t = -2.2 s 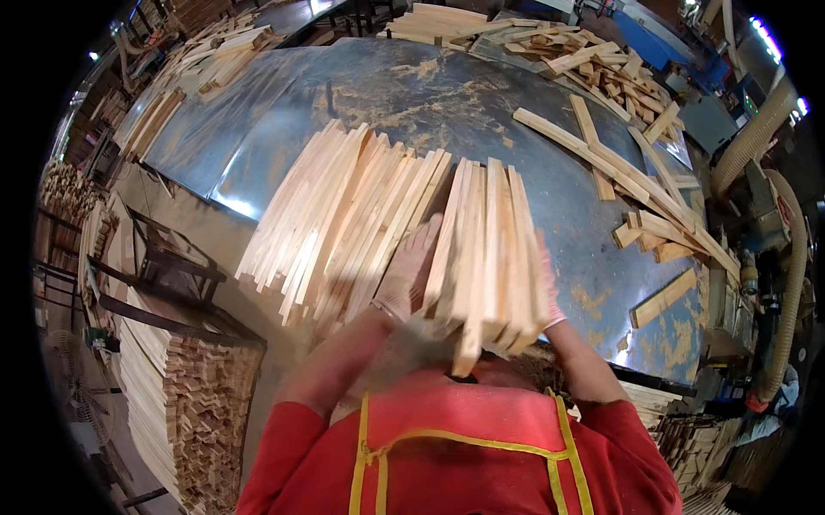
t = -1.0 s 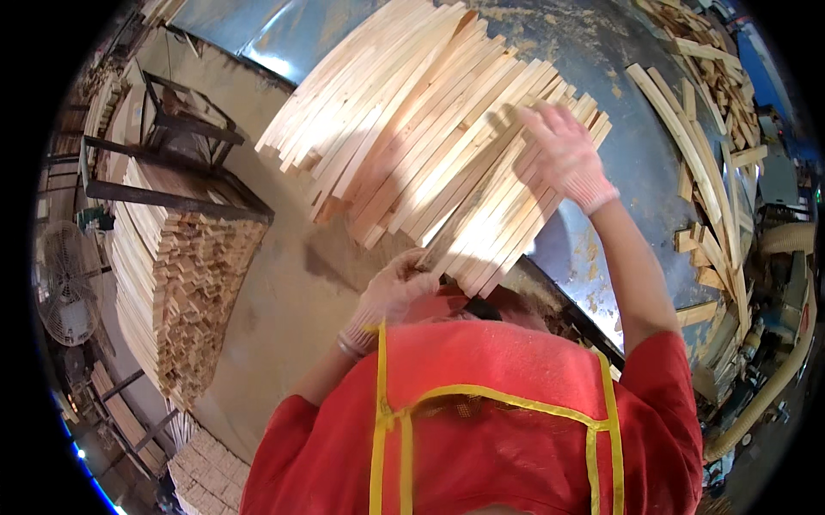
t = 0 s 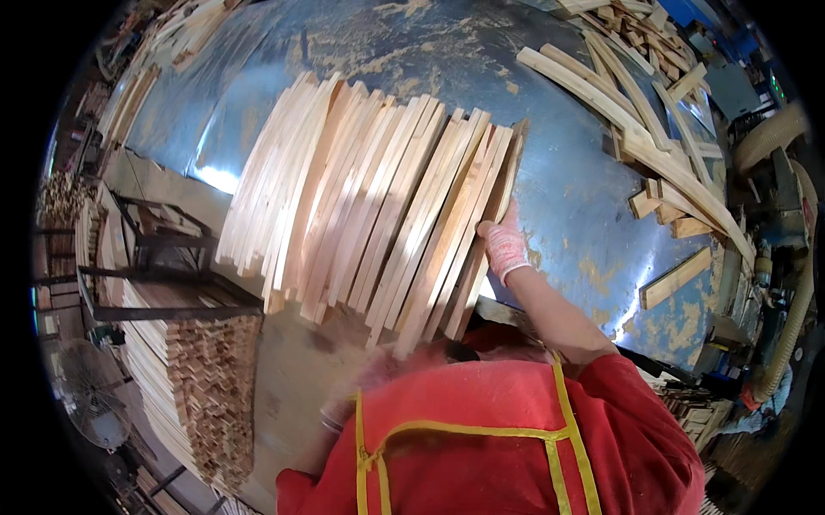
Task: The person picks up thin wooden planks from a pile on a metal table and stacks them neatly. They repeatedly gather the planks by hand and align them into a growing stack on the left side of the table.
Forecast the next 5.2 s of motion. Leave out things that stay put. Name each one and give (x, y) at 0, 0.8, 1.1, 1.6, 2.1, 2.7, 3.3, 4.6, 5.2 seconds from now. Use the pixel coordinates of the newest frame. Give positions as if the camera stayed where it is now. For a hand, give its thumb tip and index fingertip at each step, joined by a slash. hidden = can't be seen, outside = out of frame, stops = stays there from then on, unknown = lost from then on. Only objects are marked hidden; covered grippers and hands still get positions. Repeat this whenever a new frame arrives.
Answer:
bundle of pale wooden planks: (449, 232) (427, 218) (419, 207) (351, 173) (297, 160) (280, 152) stops
thin wooden plank: (508, 180) (579, 137) stops
thin wooden plank: hidden hidden hidden hidden hidden (281, 60) (263, 122) (448, 97) (352, 151)
thin wooden plank: (586, 90) (586, 90) (586, 90) (586, 90) (586, 90) (586, 90) (586, 90) (515, 62) (363, 145)
left hand: (395, 351)/(411, 335) (363, 252)/(345, 239) (315, 252)/(282, 212) (257, 202)/(234, 170) (226, 171)/(215, 156) (277, 84)/(271, 77) (257, 145)/(261, 140) (425, 150)/(426, 137) (328, 258)/(316, 215)
right hand: (483, 228)/(511, 195) (483, 220)/(502, 202) (428, 229)/(470, 211) (344, 199)/(402, 188) (336, 85)/(344, 85) (353, 22)/(355, 19) (319, 157)/(344, 137) (499, 116)/(524, 110) (331, 182)/(365, 171)

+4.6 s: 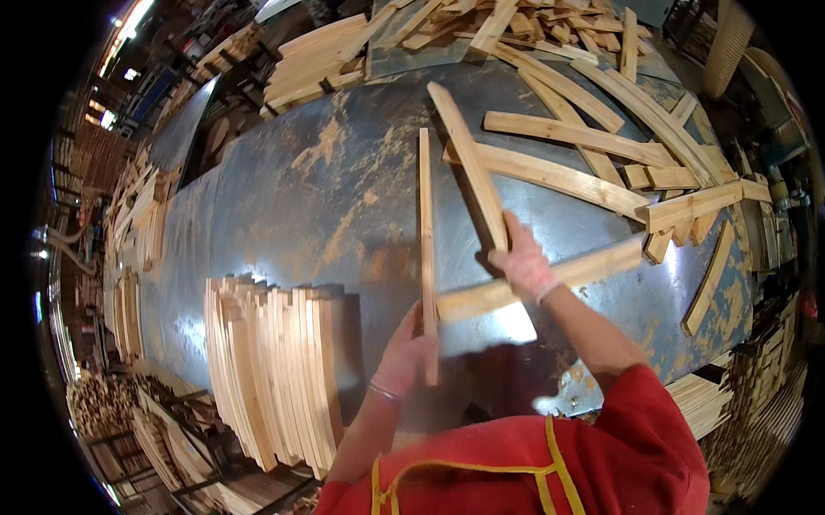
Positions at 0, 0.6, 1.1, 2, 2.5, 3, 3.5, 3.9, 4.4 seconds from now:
thin wooden plank: (548, 278) (548, 278) (541, 356) (416, 362) (377, 363) hidden hidden hidden hidden
thin wooden plank: (427, 255) (365, 344) hidden hidden hidden hidden hidden hidden hidden
thin wooden plank: (472, 167) (372, 340) hidden hidden hidden hidden hidden hidden hidden
thin wooden plank: (548, 176) (548, 176) (548, 176) (505, 218) (382, 335) hidden hidden hidden hidden
thin wooden plank: (699, 202) (699, 202) (624, 235) (541, 247) (385, 370) hidden hidden hidden hidden
thin wooden plank: hidden hidden (584, 159) (584, 159) (584, 159) (584, 159) (508, 183) (475, 251) (482, 255)
thin wooden plank: (577, 135) (577, 135) (577, 135) (577, 135) (577, 135) (577, 135) (549, 141) (516, 236) (369, 344)
thin wooden plank: hidden hidden hidden hidden hidden (566, 151) (559, 160) (521, 271) (547, 276)
thin wooden plank: hidden hidden hidden hidden hidden (730, 195) (730, 195) (730, 195) (638, 330)
left hand: (436, 336)/(426, 304) (397, 440)/(367, 412) (431, 418)/(416, 386) (435, 419)/(428, 393) (406, 437)/(380, 411) (397, 414)/(363, 394) (444, 397)/(415, 380) (457, 388)/(426, 367) (385, 398)/(365, 375)
right hand: (488, 254)/(507, 218) (364, 384)/(386, 349) (532, 290)/(528, 268) (518, 259)/(509, 228) (377, 347)/(394, 331) (504, 215)/(513, 192) (598, 172)/(611, 149) (558, 304)/(573, 265) (601, 298)/(620, 283)

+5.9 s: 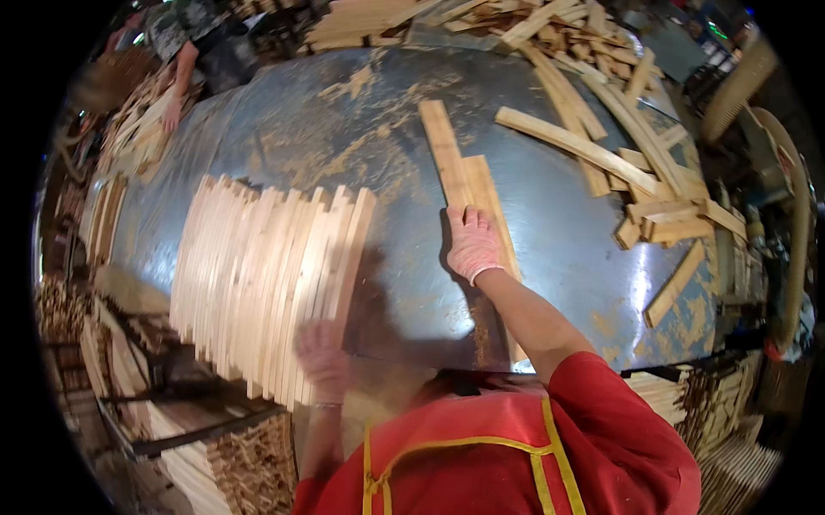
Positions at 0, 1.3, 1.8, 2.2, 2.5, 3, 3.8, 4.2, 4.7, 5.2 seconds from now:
thin wooden plank: (451, 174) (406, 243) (381, 296) (352, 291) hidden hidden hidden hidden hidden hidden
thin wooden plank: (498, 251) (503, 256) (503, 256) (503, 256) (503, 256) (503, 256) (497, 267) (467, 286) (417, 283) (399, 275)
thin wooden plank: (577, 147) (511, 179) (395, 260) (367, 278) hidden hidden hidden hidden hidden hidden
thin wooden plank: (574, 129) (574, 129) (574, 129) (487, 235) (491, 231) (436, 240) (355, 278) hidden hidden hidden
thin wooden plank: (567, 93) (567, 93) (567, 93) (567, 93) (548, 119) (498, 181) (377, 268) hidden hidden hidden
thin wooden plank: hidden hidden hidden (682, 191) (682, 191) (682, 191) (682, 191) (554, 203) (517, 237) (499, 266)
thin wooden plank: hidden hidden hidden hidden hidden hidden (627, 168) (627, 168) (531, 196) (535, 270)
left hand: (336, 343)/(328, 320) (408, 310)/(390, 286) (380, 320)/(365, 304) (360, 320)/(343, 290) (472, 313)/(454, 274) (459, 313)/(442, 288) (370, 353)/(346, 323) (504, 331)/(505, 289) (460, 342)/(438, 313) (402, 335)/(387, 308)
right hand: (457, 244)/(456, 210) (541, 242)/(551, 207) (400, 337)/(410, 322) (458, 300)/(450, 297) (556, 179)/(564, 159) (516, 255)/(522, 231) (460, 270)/(449, 251) (526, 218)/(513, 186) (559, 241)/(549, 198) (548, 316)/(552, 268)

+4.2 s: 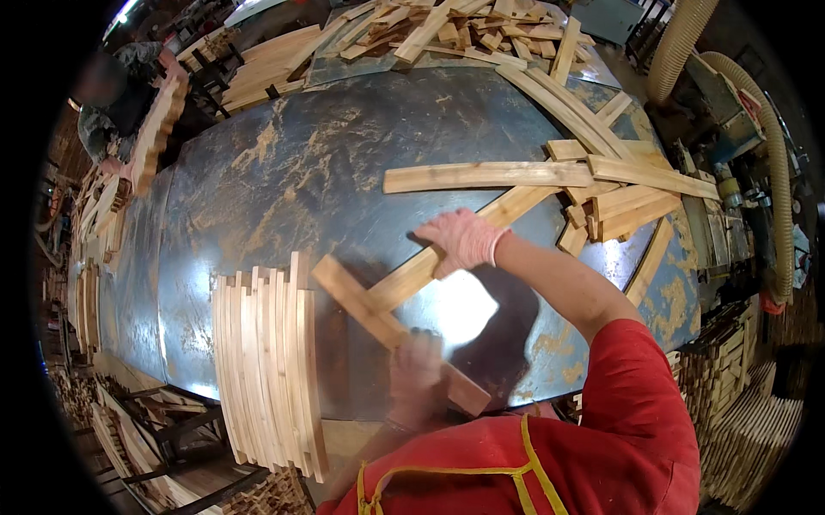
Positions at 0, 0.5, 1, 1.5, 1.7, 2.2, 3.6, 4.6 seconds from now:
thin wooden plank: (400, 337) (354, 340) (335, 336) hidden hidden hidden hidden hidden
thin wooden plank: (458, 247) (436, 283) (421, 318) (317, 401) hidden hidden hidden hidden
thin wooden plank: (487, 175) (441, 240) (460, 312) (326, 356) hidden hidden hidden hidden
small bunch of wooden planks: hidden hidden hidden (648, 233) (648, 233) (648, 233) (445, 311) (339, 319)
pair of thin wooden planks: (565, 111) (565, 111) (565, 111) (565, 111) (565, 111) (565, 111) (565, 111) (547, 137)
left hand: (449, 375)/(438, 336) (406, 391)/(377, 369) (348, 393)/(332, 367) (341, 377)/(319, 355) (329, 381)/(311, 358) (493, 251)/(491, 209) (425, 390)/(421, 348) (400, 361)/(374, 321)
right hand: (450, 254)/(431, 221) (495, 268)/(477, 222) (488, 357)/(490, 301) (358, 408)/(358, 393) (470, 289)/(471, 271) (663, 237)/(671, 251) (460, 343)/(466, 312) (541, 144)/(558, 125)

